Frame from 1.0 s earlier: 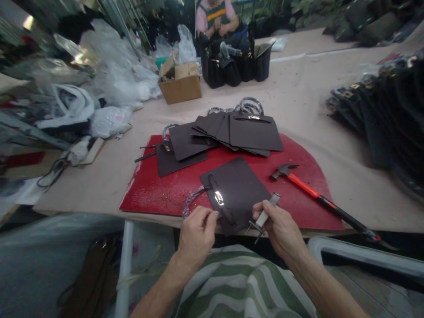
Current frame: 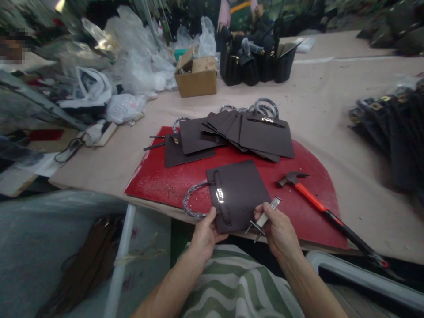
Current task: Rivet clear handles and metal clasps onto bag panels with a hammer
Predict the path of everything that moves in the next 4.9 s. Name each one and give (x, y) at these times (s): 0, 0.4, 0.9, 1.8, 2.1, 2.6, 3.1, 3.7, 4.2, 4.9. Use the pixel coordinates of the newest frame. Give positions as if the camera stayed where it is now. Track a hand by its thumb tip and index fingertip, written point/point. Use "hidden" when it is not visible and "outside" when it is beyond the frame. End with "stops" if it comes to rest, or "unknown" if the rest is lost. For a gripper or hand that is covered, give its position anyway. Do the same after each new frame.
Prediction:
dark brown bag panel with handle and clasp: (238, 195) (225, 236) (221, 244) (226, 247) (231, 253) (239, 216) (242, 208) (250, 206) (250, 208) (248, 215)
two-pronged metal punch tool: (264, 218) (282, 216) (261, 228) (262, 224) (263, 224) (276, 212) (260, 208) (206, 208) (195, 186) (198, 193)
left hand: (217, 210)/(222, 215) (192, 210)/(191, 210) (201, 202)/(201, 202) (210, 201)/(209, 202) (213, 204)/(210, 207) (226, 180)/(223, 181) (221, 184)/(222, 183) (213, 212)/(214, 212) (203, 184)/(202, 187) (203, 195)/(204, 190)
right hand: (262, 202)/(257, 209) (272, 204)/(271, 216) (251, 216)/(253, 231) (254, 213)/(254, 227) (255, 213)/(255, 227) (276, 196)/(272, 207) (262, 193)/(250, 193) (246, 232)/(241, 229) (252, 227)/(247, 228) (244, 233)/(244, 232)

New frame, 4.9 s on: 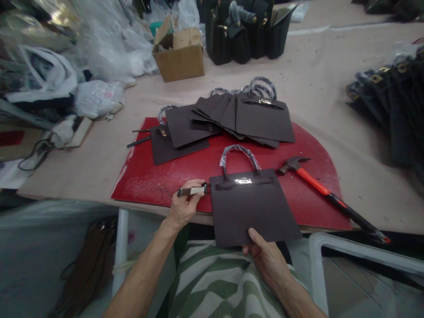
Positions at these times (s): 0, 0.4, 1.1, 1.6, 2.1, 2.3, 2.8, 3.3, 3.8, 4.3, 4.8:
dark brown bag panel with handle and clasp: (252, 208) (253, 207) (251, 214) (251, 214) (251, 214) (251, 214) (251, 214) (254, 217) (214, 179) (217, 186) (217, 190)
two-pronged metal punch tool: (195, 191) (203, 188) (202, 183) (202, 182) (203, 183) (203, 183) (203, 183) (196, 184) (162, 189) (221, 182) (221, 188)
left hand: (202, 193)/(202, 187) (211, 189)/(210, 184) (210, 185)/(212, 181) (211, 186)/(212, 181) (212, 186)/(213, 182) (212, 186)/(213, 182) (214, 185)/(213, 183) (207, 185)/(204, 183) (177, 189)/(173, 184) (231, 187)/(229, 184) (232, 194)/(230, 189)
right hand: (249, 229)/(248, 226) (251, 229)/(247, 233) (245, 256)/(243, 275) (263, 223)/(257, 230) (252, 154)/(236, 150) (267, 148)/(253, 145) (276, 167)/(268, 169) (231, 175)/(225, 174) (250, 194)/(248, 193) (244, 224)/(241, 229) (244, 222)/(240, 227)

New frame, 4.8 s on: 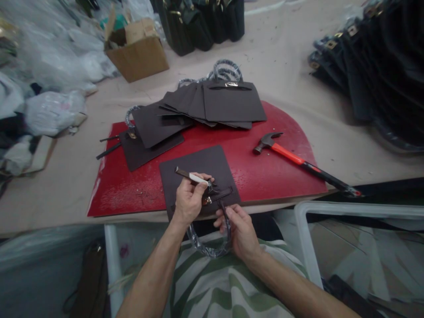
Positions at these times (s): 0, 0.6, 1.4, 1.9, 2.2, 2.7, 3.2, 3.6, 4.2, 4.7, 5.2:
dark brown bag panel with handle and clasp: (199, 182) (200, 187) (201, 186) (201, 188) (201, 191) (199, 187) (196, 191) (197, 190) (191, 182) stops
two-pronged metal punch tool: (196, 178) (200, 185) (203, 185) (202, 180) (199, 180) (199, 182) (201, 177) (203, 179) (206, 173) (213, 180) (212, 180)
left hand: (207, 181)/(206, 178) (209, 191)/(209, 186) (213, 189)/(214, 185) (213, 185)/(213, 182) (208, 182)/(208, 181) (210, 187)/(211, 184) (211, 183)/(212, 180) (213, 185)/(213, 181) (214, 181)/(216, 176) (219, 186)/(220, 180) (219, 187)/(220, 181)
right hand: (226, 207)/(224, 212) (227, 211)/(222, 212) (224, 211)/(221, 213) (225, 205)/(223, 213) (224, 207)/(222, 213) (223, 205)/(221, 213) (223, 213)/(219, 211) (222, 208)/(223, 217) (217, 200)/(217, 201) (276, 184)/(272, 181) (306, 168)/(309, 168)

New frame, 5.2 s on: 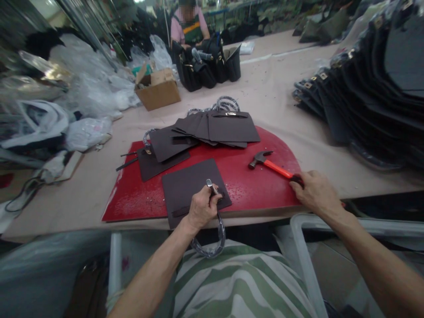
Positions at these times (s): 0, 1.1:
claw hammer with red and black handle: (291, 177) (333, 175)
right hand: (292, 181)/(295, 181) (287, 192)/(293, 203)

